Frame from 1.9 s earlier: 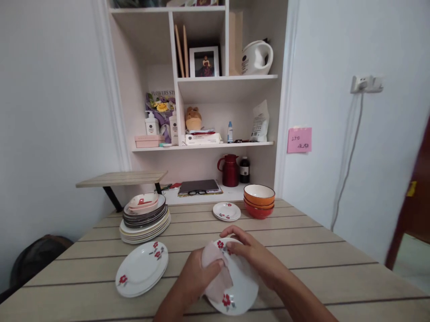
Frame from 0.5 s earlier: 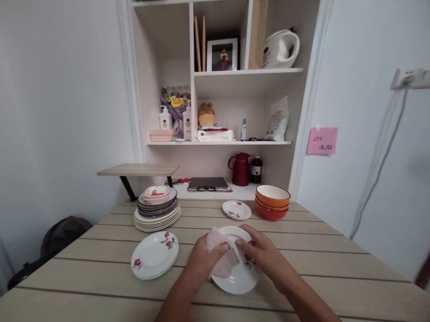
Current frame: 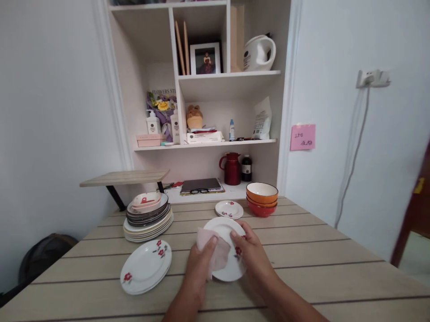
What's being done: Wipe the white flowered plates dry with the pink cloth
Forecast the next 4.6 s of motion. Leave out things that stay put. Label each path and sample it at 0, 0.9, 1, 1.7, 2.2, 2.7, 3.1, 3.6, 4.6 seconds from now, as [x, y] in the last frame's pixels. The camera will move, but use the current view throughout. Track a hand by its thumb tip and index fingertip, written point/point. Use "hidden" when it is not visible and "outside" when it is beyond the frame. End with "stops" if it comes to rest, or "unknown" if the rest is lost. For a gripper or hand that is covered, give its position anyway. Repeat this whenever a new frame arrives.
white plate with red flowers: [225, 250] [224, 258] [226, 263] [224, 251] [219, 246] [227, 262] [225, 256] [226, 247] [227, 241]
left hand: [218, 238]/[219, 238] [219, 245]/[217, 244] [220, 248]/[219, 246] [216, 238]/[217, 238] [212, 237]/[211, 237] [221, 247]/[221, 244] [218, 240]/[217, 240] [219, 239]/[220, 238] [223, 240]/[222, 240]
right hand: [231, 231]/[230, 226] [227, 241]/[225, 239] [225, 243]/[224, 242] [232, 231]/[229, 225] [226, 232]/[223, 224] [228, 235]/[226, 237] [232, 233]/[229, 228] [237, 226]/[234, 220] [238, 227]/[238, 222]

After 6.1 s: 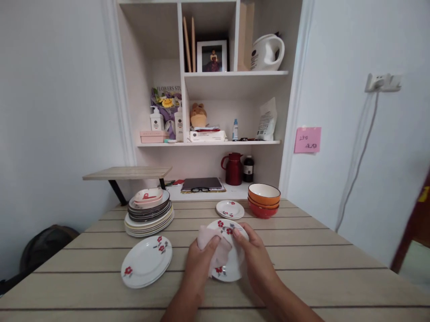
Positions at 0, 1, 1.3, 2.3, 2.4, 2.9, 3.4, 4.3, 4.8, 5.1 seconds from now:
left hand: [219, 237]/[217, 236] [221, 240]/[218, 238] [219, 237]/[218, 237] [225, 243]/[224, 242] [223, 239]/[222, 239] [221, 237]/[222, 238] [225, 242]/[220, 236] [208, 231]/[210, 241] [218, 234]/[218, 234] [216, 233]/[217, 232]

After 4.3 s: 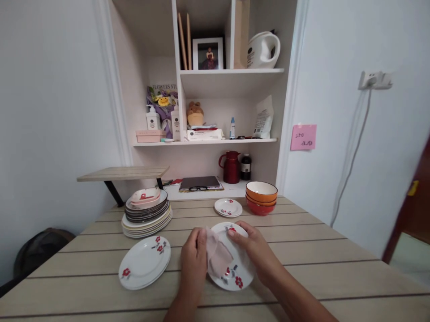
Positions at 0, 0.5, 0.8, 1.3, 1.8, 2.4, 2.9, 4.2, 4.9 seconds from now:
white plate with red flowers: [229, 257] [228, 254] [228, 250] [227, 244] [224, 247] [226, 247] [220, 237] [228, 248] [226, 245]
pink cloth: [217, 253] [217, 250] [217, 248] [216, 249] [217, 248] [215, 243] [208, 240] [217, 245] [214, 245]
left hand: [206, 230]/[209, 240] [217, 233]/[216, 233] [215, 232]/[215, 230] [217, 235]/[216, 233] [221, 242]/[220, 236] [219, 234]/[215, 228] [212, 230]/[209, 226] [221, 235]/[217, 231] [219, 235]/[215, 233]
right hand: [229, 231]/[232, 235] [230, 231]/[231, 233] [233, 228]/[233, 230] [238, 224]/[236, 222] [227, 235]/[232, 238] [234, 224]/[229, 231] [233, 222]/[225, 220] [233, 227]/[229, 228] [233, 226]/[235, 228]

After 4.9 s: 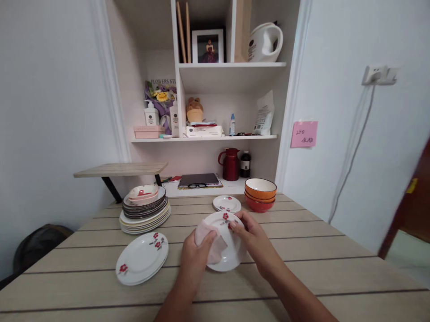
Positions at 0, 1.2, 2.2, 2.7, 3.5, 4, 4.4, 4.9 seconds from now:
white plate with red flowers: [223, 241] [224, 235] [222, 243] [223, 236] [227, 249] [220, 252] [221, 241] [224, 245]
right hand: [230, 223]/[232, 225] [237, 219]/[232, 216] [227, 230]/[228, 235] [232, 223]/[227, 215] [227, 233]/[229, 230] [225, 230]/[225, 230] [230, 225]/[228, 221] [229, 230]/[226, 224]

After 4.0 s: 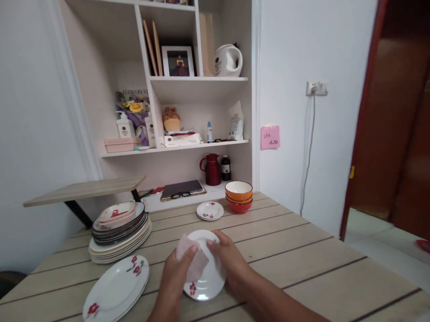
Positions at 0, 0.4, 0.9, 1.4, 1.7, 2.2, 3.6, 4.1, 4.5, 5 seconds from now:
white plate with red flowers: [203, 265] [203, 254] [206, 256] [202, 255] [205, 244] [206, 256] [199, 246] [203, 256] [203, 252] [204, 249]
left hand: [198, 246]/[196, 246] [199, 245]/[198, 245] [200, 250]/[199, 246] [198, 243]/[195, 241] [199, 244]/[198, 240] [205, 256]/[203, 254] [191, 243]/[189, 241] [201, 250]/[197, 247] [198, 244]/[196, 239] [196, 245]/[193, 241]
right hand: [206, 241]/[207, 241] [211, 234]/[210, 231] [209, 240]/[207, 234] [209, 235]/[207, 234] [214, 228]/[210, 221] [207, 244]/[206, 241] [207, 233]/[207, 228] [208, 237]/[208, 242] [212, 231]/[210, 233] [209, 235]/[208, 229]

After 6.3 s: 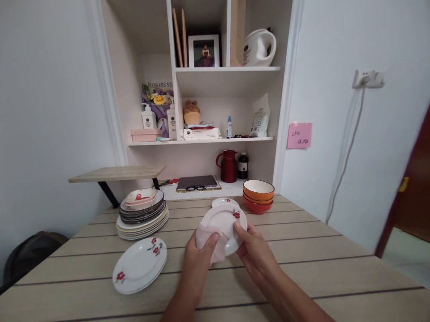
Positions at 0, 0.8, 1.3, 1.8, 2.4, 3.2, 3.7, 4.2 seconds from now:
white plate with red flowers: [224, 232] [222, 244] [224, 239] [219, 245] [232, 262] [222, 245] [214, 246] [222, 260]
pink cloth: [212, 242] [214, 245] [213, 243] [206, 245] [217, 257] [212, 246] [202, 245] [211, 252]
left hand: [218, 233]/[213, 229] [218, 241]/[215, 241] [218, 237]/[214, 233] [213, 237]/[211, 235] [222, 247]/[220, 245] [215, 237]/[214, 235] [205, 235]/[206, 235] [218, 244]/[216, 239]
right hand: [234, 222]/[232, 215] [228, 232]/[230, 236] [232, 223]/[229, 218] [225, 234]/[222, 224] [228, 236]/[231, 247] [231, 226]/[226, 227] [221, 234]/[222, 227] [224, 236]/[228, 245]

